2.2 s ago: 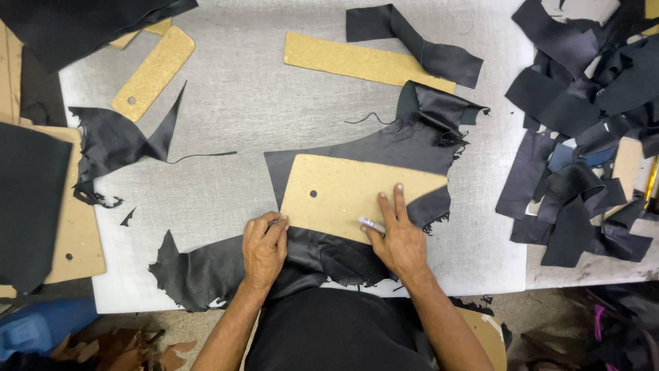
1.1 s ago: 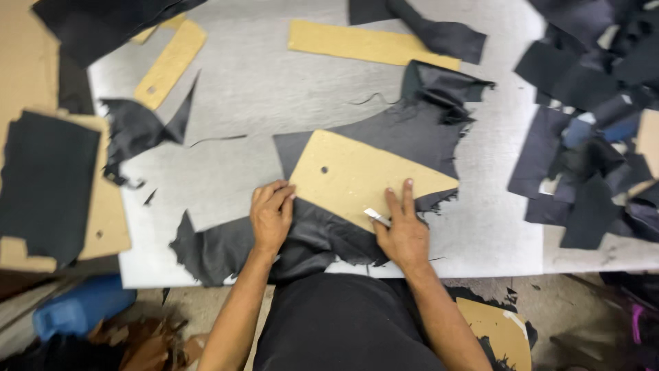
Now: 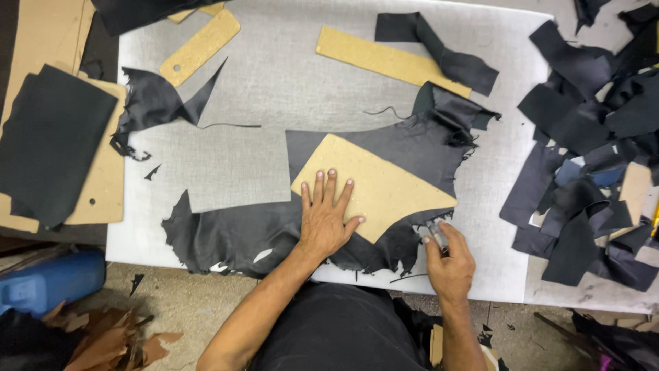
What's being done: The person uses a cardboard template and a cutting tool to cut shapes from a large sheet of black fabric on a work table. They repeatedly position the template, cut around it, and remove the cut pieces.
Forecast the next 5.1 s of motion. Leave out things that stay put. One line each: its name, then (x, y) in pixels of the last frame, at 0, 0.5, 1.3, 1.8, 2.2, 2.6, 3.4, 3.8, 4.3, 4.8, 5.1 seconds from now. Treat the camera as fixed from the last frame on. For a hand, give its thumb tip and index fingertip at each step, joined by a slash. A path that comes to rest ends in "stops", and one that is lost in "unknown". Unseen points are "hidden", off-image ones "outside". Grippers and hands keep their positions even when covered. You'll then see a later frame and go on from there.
curved cardboard template with hole: (369, 189) (350, 189) (335, 187) (467, 178) (484, 149) (455, 147) (498, 178) (510, 171) (481, 170) (368, 182) (363, 188)
small metal cutting knife: (438, 237) (392, 174) (375, 213) (497, 222) (559, 206) hidden hidden (579, 232) (558, 215) (404, 174) (391, 237)
large ragged black fabric sheet: (288, 227) (288, 227) (288, 227) (289, 209) (285, 211) (304, 214) (306, 191) (308, 196) (314, 206) (288, 239) (288, 239)
left hand: (362, 219)/(349, 181) (356, 221)/(341, 180) (217, 229)/(194, 217) (227, 243)/(219, 232) (269, 258)/(266, 237) (302, 189)/(301, 147) (316, 252)/(330, 209) (389, 246)/(395, 197) (351, 165)/(349, 129) (293, 175)/(297, 161) (300, 196)/(300, 178)
right hand: (430, 238)/(441, 221) (399, 184)/(397, 167) (371, 220)/(387, 188) (474, 230)/(505, 222) (541, 202)/(546, 190) (521, 193)/(516, 187) (543, 232)/(543, 226) (557, 218)/(560, 209) (536, 209)/(541, 198) (408, 177)/(408, 170) (394, 230)/(407, 211)

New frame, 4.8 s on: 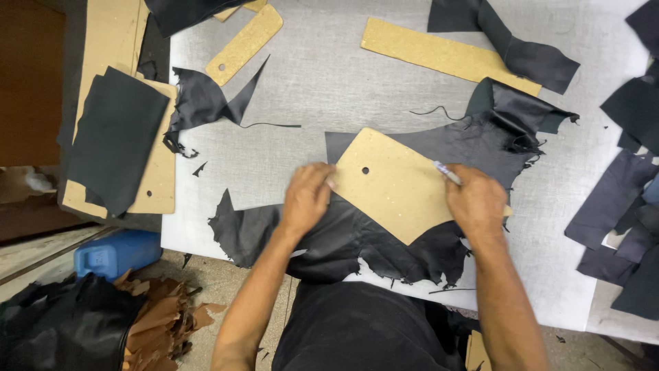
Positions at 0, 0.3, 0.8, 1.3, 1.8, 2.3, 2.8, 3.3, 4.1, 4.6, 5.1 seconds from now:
curved cardboard template with hole: (404, 185) (398, 192) (395, 187) (377, 201) (376, 204) (374, 192) (393, 181) (401, 192) (397, 192) (390, 198) (388, 203)
small metal cutting knife: (447, 172) (434, 242) (432, 239) (351, 175) (345, 155) (351, 143) (480, 191) (496, 121) (354, 221) (347, 224) (475, 264)
ragged black fabric offcut: hidden hidden hidden hidden hidden hidden (467, 129) (460, 141) hidden hidden hidden
left hand: (324, 180)/(328, 165) (333, 201)/(332, 183) (336, 209)/(336, 191) (380, 230)/(370, 194) (379, 235)/(368, 197) (376, 229)/(368, 180) (388, 222)/(377, 169) (389, 229)/(377, 175) (340, 177)/(380, 167) (346, 173)/(376, 167) (411, 213)/(429, 204)
right hand: (451, 176)/(452, 168) (436, 234)/(452, 214) (428, 233)/(447, 213) (374, 182)/(357, 170) (352, 170)/(329, 162) (367, 155)/(356, 139) (498, 210)/(485, 189) (504, 126)/(522, 114) (362, 231)/(359, 220) (364, 246)/(355, 224) (466, 272)/(477, 264)

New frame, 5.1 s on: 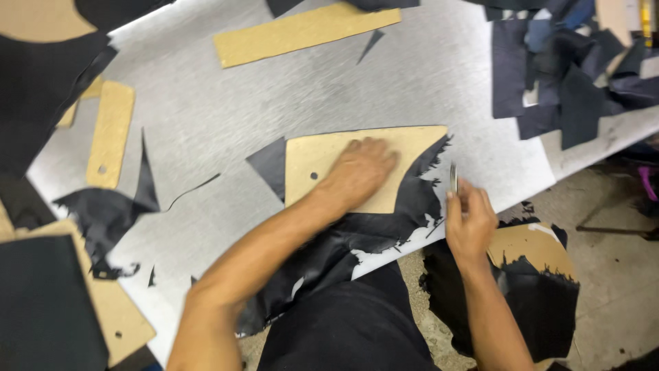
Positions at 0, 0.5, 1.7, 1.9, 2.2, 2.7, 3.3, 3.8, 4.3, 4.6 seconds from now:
curved cardboard template with hole: (355, 168) (350, 173) (315, 128) (289, 65) (292, 73) stops
small metal cutting knife: (454, 180) (447, 160) (421, 132) (416, 127) (396, 166) (409, 205) (449, 81) (386, 128) (409, 154) (402, 161)
large ragged black fabric sheet: (335, 247) (335, 247) (302, 237) (302, 238) (302, 238) (274, 236) (275, 238) (242, 270) stops
curved black fabric panel: hidden hidden (351, 167) (351, 167) (342, 139) (315, 149) (382, 123) (339, 212) (322, 189) (322, 189)
curved black fabric panel: (46, 93) (46, 93) (46, 93) (46, 93) (46, 93) (46, 93) (46, 93) (46, 93) (91, 56) (90, 47)
curved black fabric panel: hidden hidden hidden hidden hidden hidden hidden hidden (138, 38) (150, 30)
left hand: (379, 166)/(391, 150) (391, 167)/(434, 144) (320, 152)/(342, 106) (293, 110)/(290, 82) (358, 167)/(370, 148) (367, 153)/(370, 127) (300, 186)/(269, 156) (288, 233)/(282, 224) (112, 104)/(105, 88) (91, 62)/(95, 60)
right hand: (450, 192)/(455, 180) (444, 163)/(448, 157) (432, 201)/(420, 203) (410, 152)/(422, 134) (398, 168)/(404, 155) (420, 206)/(418, 204) (439, 94)/(444, 94) (371, 141)/(369, 135) (380, 143)/(386, 135) (382, 121)/(390, 110)

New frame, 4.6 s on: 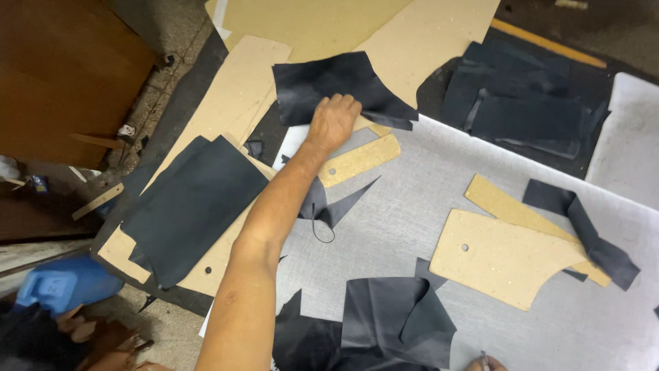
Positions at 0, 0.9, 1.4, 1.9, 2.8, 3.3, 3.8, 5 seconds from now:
curved cardboard template with hole: (497, 256) (497, 256) (497, 256) (497, 256) (497, 256) (497, 256) (494, 230) outside
small metal cutting knife: (485, 361) (403, 304) (363, 271) (425, 346) (444, 260) (571, 152) (542, 289) hidden
large ragged black fabric sheet: (314, 340) (314, 340) (314, 340) (314, 340) (314, 340) (314, 340) (314, 340) (357, 334)
curved black fabric panel: (396, 317) (396, 300) (400, 293) (400, 293) (383, 291) (475, 162) (534, 59) hidden
curved black fabric panel: (335, 88) (340, 211) (270, 87) (268, 109) stops
curved black fabric panel: (396, 123) (356, 225) (329, 207) (350, 290) (379, 289) (470, 162) (534, 59) hidden
left hand: (352, 111)/(354, 112) (299, 244)/(304, 238) (248, 110)/(250, 110) (318, 297)/(330, 292) (341, 279)/(337, 272) (428, 140)/(433, 123) (435, 225)/(457, 180) outside/(334, 369)
right hand: (491, 313)/(505, 312) (406, 297)/(409, 289) (375, 271)/(370, 250) (416, 340)/(409, 326) (435, 280)/(447, 260) (551, 158)/(558, 145) (527, 281)/(524, 272) outside

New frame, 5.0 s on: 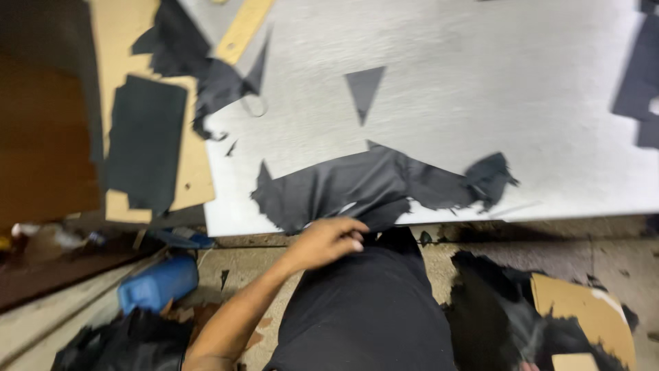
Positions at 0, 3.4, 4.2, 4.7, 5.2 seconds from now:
curved cardboard template with hole: (577, 363) outside stops
small metal cutting knife: hidden (595, 171) (593, 170) (604, 177) (605, 183)
large ragged black fabric sheet: (360, 188) (464, 178) (433, 184) (447, 184) (422, 189)
right hand: (498, 322)/(504, 319) (606, 180)/(622, 166) (600, 180)/(611, 175) (610, 184)/(625, 173) (602, 183)/(619, 172)

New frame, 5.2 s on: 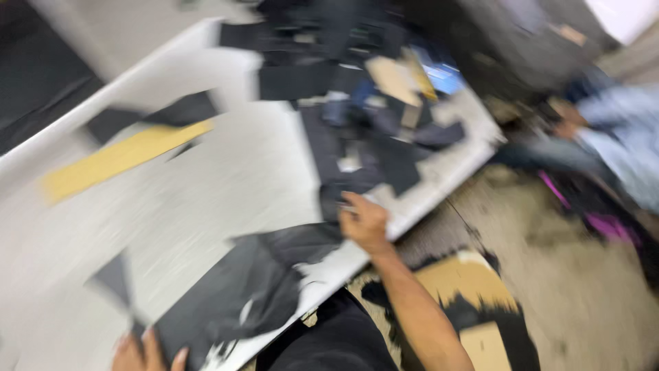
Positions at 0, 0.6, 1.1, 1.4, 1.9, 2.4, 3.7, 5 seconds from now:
small metal cutting knife: (346, 207) (220, 252) (242, 237) (252, 236) (252, 233) (239, 233) (184, 238) (341, 163)
large ragged black fabric sheet: (242, 294) (256, 278) stops
long black fabric strip: (152, 115) (152, 115) (152, 115) (152, 115) (152, 115) (152, 115) (152, 115) (212, 202)
left hand: (189, 339)/(153, 319) (184, 366)/(150, 340) outside outside outside outside outside (183, 229)/(181, 214)
right hand: (345, 207)/(347, 193) (217, 256)/(226, 249) (234, 238)/(249, 238) (239, 232)/(249, 241) (235, 224)/(247, 231) (235, 231)/(243, 232) (188, 245)/(188, 237) (350, 151)/(343, 138)

